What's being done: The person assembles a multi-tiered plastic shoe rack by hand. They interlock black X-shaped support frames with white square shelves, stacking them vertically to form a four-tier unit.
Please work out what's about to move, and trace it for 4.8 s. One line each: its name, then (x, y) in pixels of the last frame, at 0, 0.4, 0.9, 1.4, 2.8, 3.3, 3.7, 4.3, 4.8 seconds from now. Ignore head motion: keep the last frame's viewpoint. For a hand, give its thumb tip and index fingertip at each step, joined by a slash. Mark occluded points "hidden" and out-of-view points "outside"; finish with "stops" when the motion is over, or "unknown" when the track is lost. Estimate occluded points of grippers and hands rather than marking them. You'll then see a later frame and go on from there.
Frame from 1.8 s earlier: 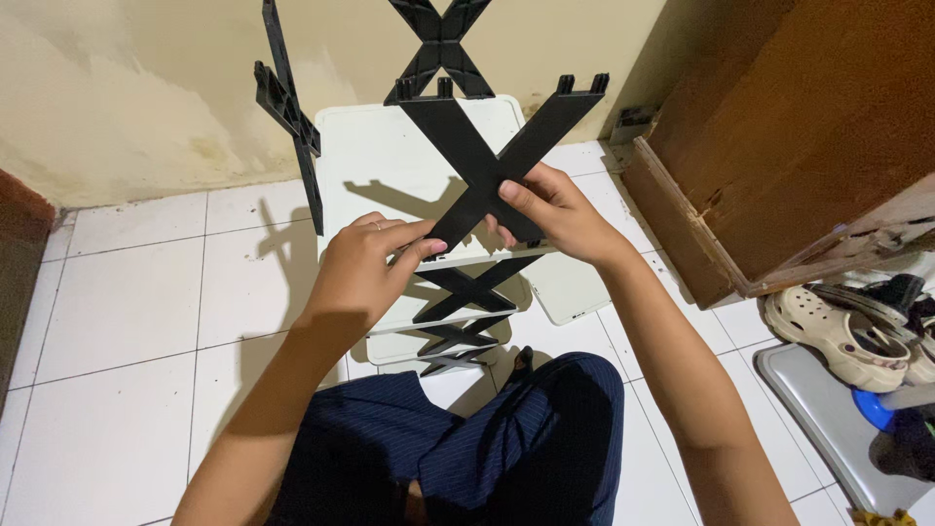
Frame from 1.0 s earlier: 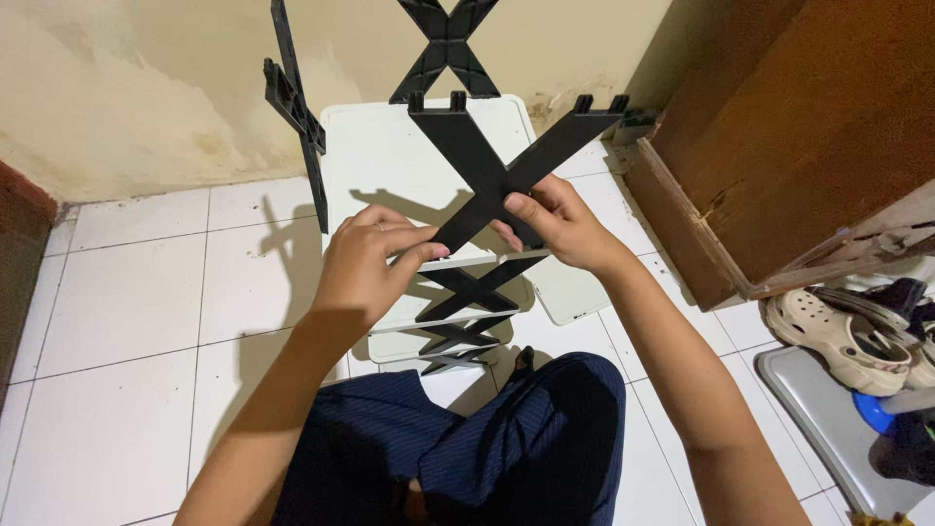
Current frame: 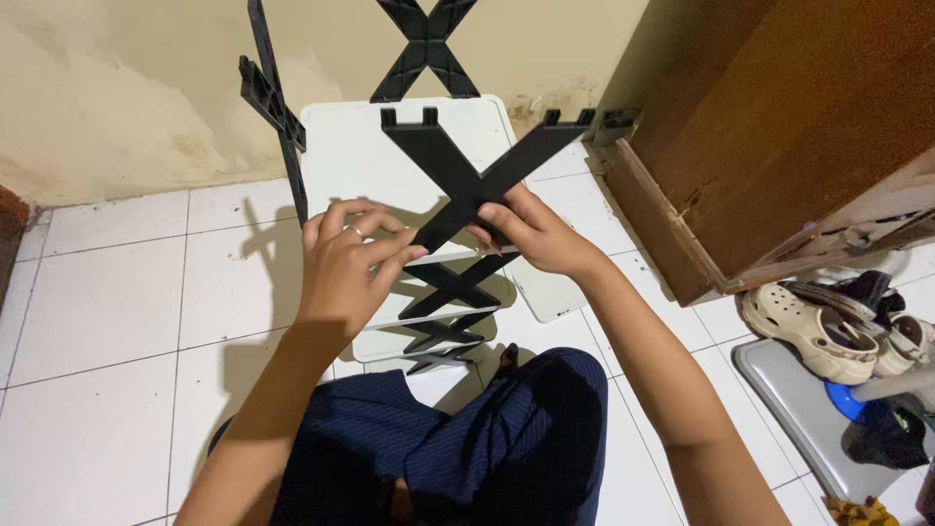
black X-shaped support frame: (473, 194) (476, 202) (477, 194) (479, 194) (513, 72) (510, 75) (506, 66) (506, 60) (519, 62)
white and black tiered shoe rack: (419, 260) (423, 275) (416, 269) (424, 256) (409, 226) (409, 215) (403, 204) (403, 186) (418, 199)
white square shelf panel: (549, 288) (549, 288) (549, 288) (549, 288) (549, 288) (549, 288) (549, 288) (544, 235) (620, 126)
left hand: (420, 255)/(416, 240) (418, 257)/(414, 237) (419, 261)/(419, 242) (419, 259)/(419, 236) (319, 163)/(285, 123) (322, 193)/(288, 129) (313, 188)/(282, 125) (313, 184)/(288, 123) (313, 179)/(286, 116)
right hand: (481, 206)/(473, 208) (465, 228)/(459, 219) (460, 200)/(435, 221) (461, 207)/(440, 216) (519, 162)/(535, 166) (565, 175)/(551, 186) (566, 302)/(566, 309) (556, 285)/(555, 298) (628, 208)/(623, 210)

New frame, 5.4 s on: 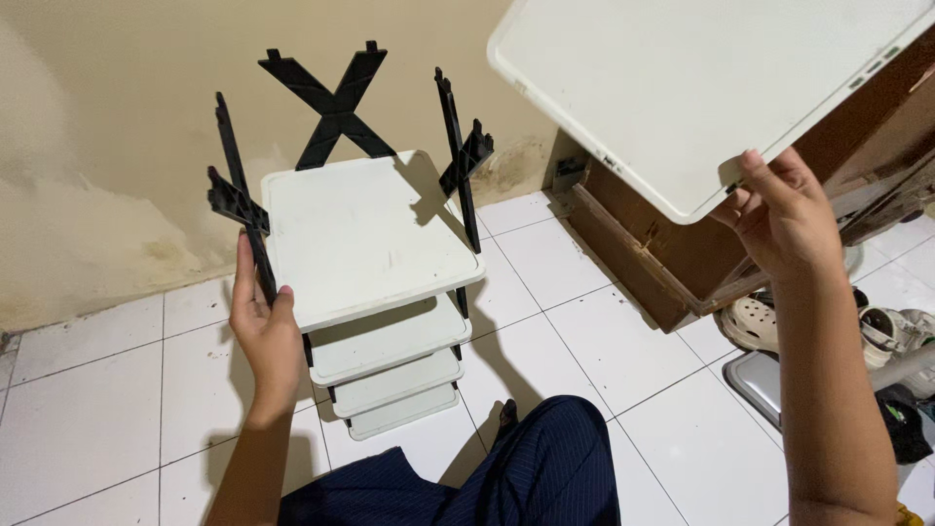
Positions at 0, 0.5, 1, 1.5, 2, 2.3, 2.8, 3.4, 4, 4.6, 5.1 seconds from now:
black X-shaped support frame: (460, 165) (442, 182) (442, 182) (442, 182) (442, 182) (442, 182) (442, 182) (442, 182) (442, 182) (442, 182) (443, 197)
white and black tiered shoe rack: (380, 304) (369, 300) (369, 300) (369, 300) (369, 300) (369, 300) (369, 300) (369, 300) (369, 300) (369, 300) (364, 293)
white square shelf panel: (701, 58) (596, 51) (393, 120) (444, 84) (483, 339) (444, 271) (330, 73) (325, 106) (340, 113) (331, 110) (324, 111)
left hand: (289, 291)/(247, 235) (283, 276)/(196, 218) (327, 249)/(258, 183) (101, 228)/(135, 166) (303, 224)/(342, 204) (300, 233)/(276, 169) (161, 24)/(201, 21) (196, 137)/(159, 105) (215, 150)/(203, 114) (235, 234)/(182, 194) (256, 267)/(266, 267)
right hand: (750, 154)/(737, 152) (615, 149)/(628, 101) (461, 229)/(462, 238) (586, 73)/(561, 73) (471, 149)/(443, 136) (457, 92)/(435, 37) (471, 54)/(458, 55) (461, 84)/(452, 99) (484, 98)/(466, 108) (499, 110)/(477, 118) (451, 174)/(436, 185)

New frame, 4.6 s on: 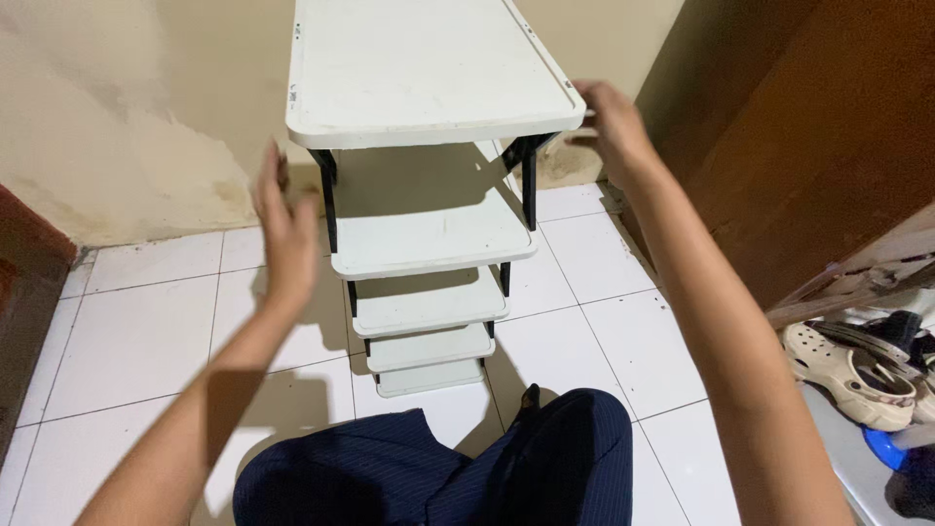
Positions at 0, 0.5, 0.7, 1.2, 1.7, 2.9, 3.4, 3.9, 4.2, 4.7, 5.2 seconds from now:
black X-shaped support frame: (529, 155) (519, 166) (495, 170) (435, 202) (417, 216) (413, 238) (410, 238) (418, 244) (415, 243) (418, 228) (400, 209)
white and black tiered shoe rack: (430, 263) (420, 256) (400, 240) (424, 253) (428, 267) (424, 285) (426, 284) (425, 289) (424, 288) (433, 275) (427, 265)
white square shelf panel: (424, 61) (417, 63) (405, 54) (430, 64) (440, 74) (424, 84) (419, 84) (425, 94) (424, 91) (430, 80) (423, 67)
left hand: (312, 178)/(268, 134) (322, 217)/(329, 219) (293, 183)/(309, 191) (333, 133)/(330, 120) (371, 211)/(383, 187) (384, 202)/(402, 185) (361, 193)/(375, 174) (323, 157)/(338, 157) (318, 159)/(338, 155) (436, 249)/(370, 222) (404, 230)/(366, 194)
right hand: (585, 84)/(558, 92) (521, 149)/(503, 159) (503, 196)/(506, 171) (457, 235)/(473, 213) (445, 240)/(466, 222) (537, 133)/(496, 124) (530, 135)/(493, 132) (547, 141)/(495, 144) (539, 145)/(491, 146) (558, 179)/(517, 112) (572, 103)/(555, 91)

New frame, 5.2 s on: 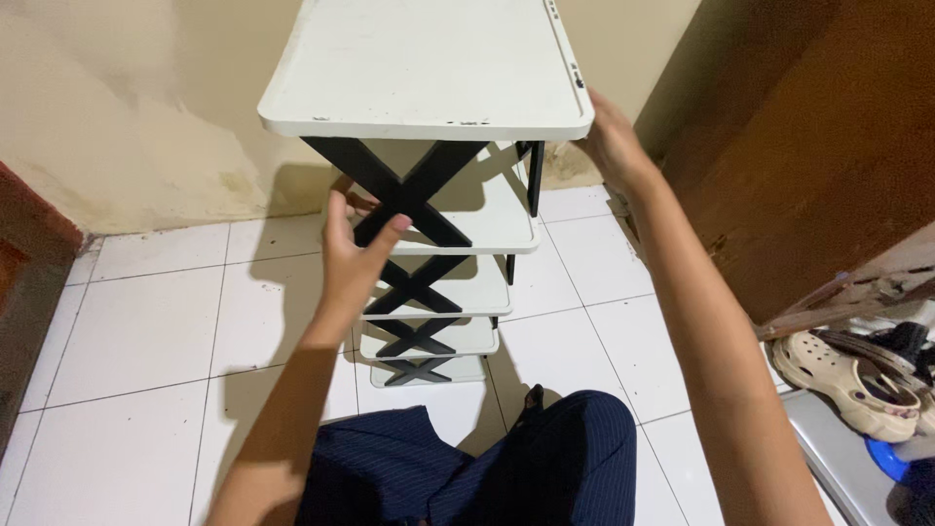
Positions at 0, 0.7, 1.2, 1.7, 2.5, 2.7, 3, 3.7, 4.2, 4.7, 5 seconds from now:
black X-shaped support frame: (403, 199) (334, 158) (320, 122) hidden hidden hidden (317, 176) stops
white and black tiered shoe rack: (430, 256) (415, 237) (440, 249) (429, 258) (428, 260) (427, 260) (428, 261) (432, 261) stops
white square shelf panel: (431, 56) (406, 38) (446, 46) (428, 53) (429, 55) (429, 52) (429, 62) (432, 66) (433, 63) (429, 61) (426, 58)
left hand: (408, 221)/(370, 184) (318, 138)/(306, 118) (314, 97)/(288, 71) (366, 171)/(407, 125) (319, 138)/(382, 111) (316, 130)/(380, 110) (310, 138)/(371, 122) (376, 171)/(396, 129) (350, 172)/(395, 122) (370, 153)/(401, 117) (363, 151)/(403, 116)
right hand: (580, 96)/(564, 84) (543, 95)/(530, 92) (513, 155)/(519, 153) (482, 175)/(492, 171) (483, 183)/(486, 175) (482, 187)/(488, 175) (483, 185)/(488, 175) (485, 185)/(487, 178) (549, 155)/(575, 133) (550, 107)/(520, 94) (550, 103)/(521, 94)

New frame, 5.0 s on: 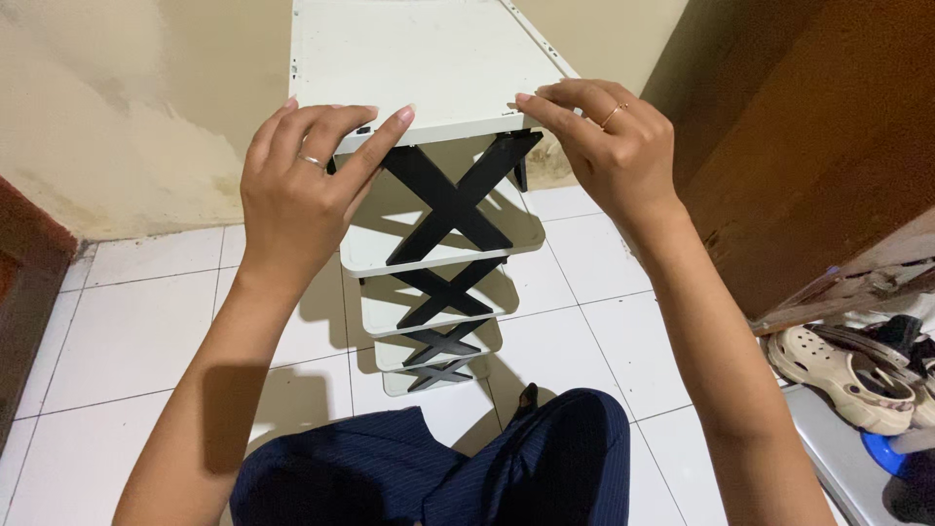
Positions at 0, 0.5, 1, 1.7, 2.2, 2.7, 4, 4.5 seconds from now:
white square shelf panel: (427, 63) (424, 66) (416, 71) (418, 72) (422, 72) (418, 75) (429, 82) (413, 75)
left hand: (365, 155)/(404, 119) (369, 157)/(403, 124) (406, 176)/(399, 169) (402, 166)/(397, 153) (402, 171)/(395, 156) (403, 171)/(398, 163) (347, 143)/(360, 149) (334, 142)/(345, 138)
right hand: (548, 106)/(520, 97) (542, 117)/(527, 100) (541, 126)/(523, 106) (547, 124)/(529, 105) (555, 119)/(536, 103) (541, 120)/(525, 103) (556, 144)/(536, 124) (559, 136)/(551, 78)

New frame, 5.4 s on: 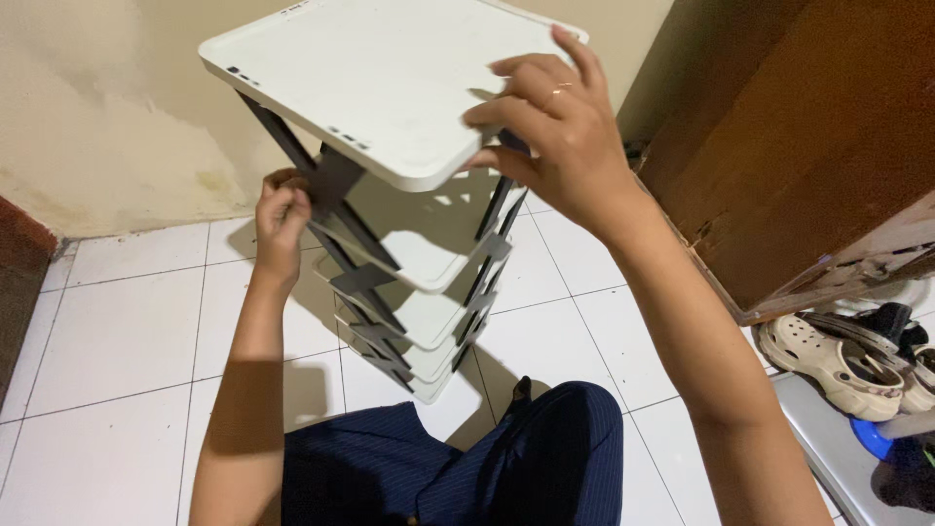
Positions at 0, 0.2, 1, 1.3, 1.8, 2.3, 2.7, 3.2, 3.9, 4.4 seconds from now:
white square shelf panel: (397, 73) (377, 70) (379, 48) (374, 41) (372, 51) (366, 48) (371, 49) (372, 53) (371, 49) (358, 56)
left hand: (303, 197)/(307, 207) (294, 195)/(284, 203) (194, 184)/(202, 177) (421, 175)/(384, 141) (412, 160)/(406, 138) (411, 158)/(405, 137) (404, 161)/(401, 144) (360, 106)/(420, 119) (357, 102)/(421, 120) (346, 108)/(417, 119)
right hand: (467, 170)/(472, 121) (500, 164)/(496, 52) (519, 116)/(507, 95) (525, 82)/(510, 66) (528, 86)/(508, 69) (532, 84)/(506, 74) (524, 108)/(503, 89) (522, 115)/(506, 95) (501, 142)/(516, 96) (492, 143)/(503, 103)

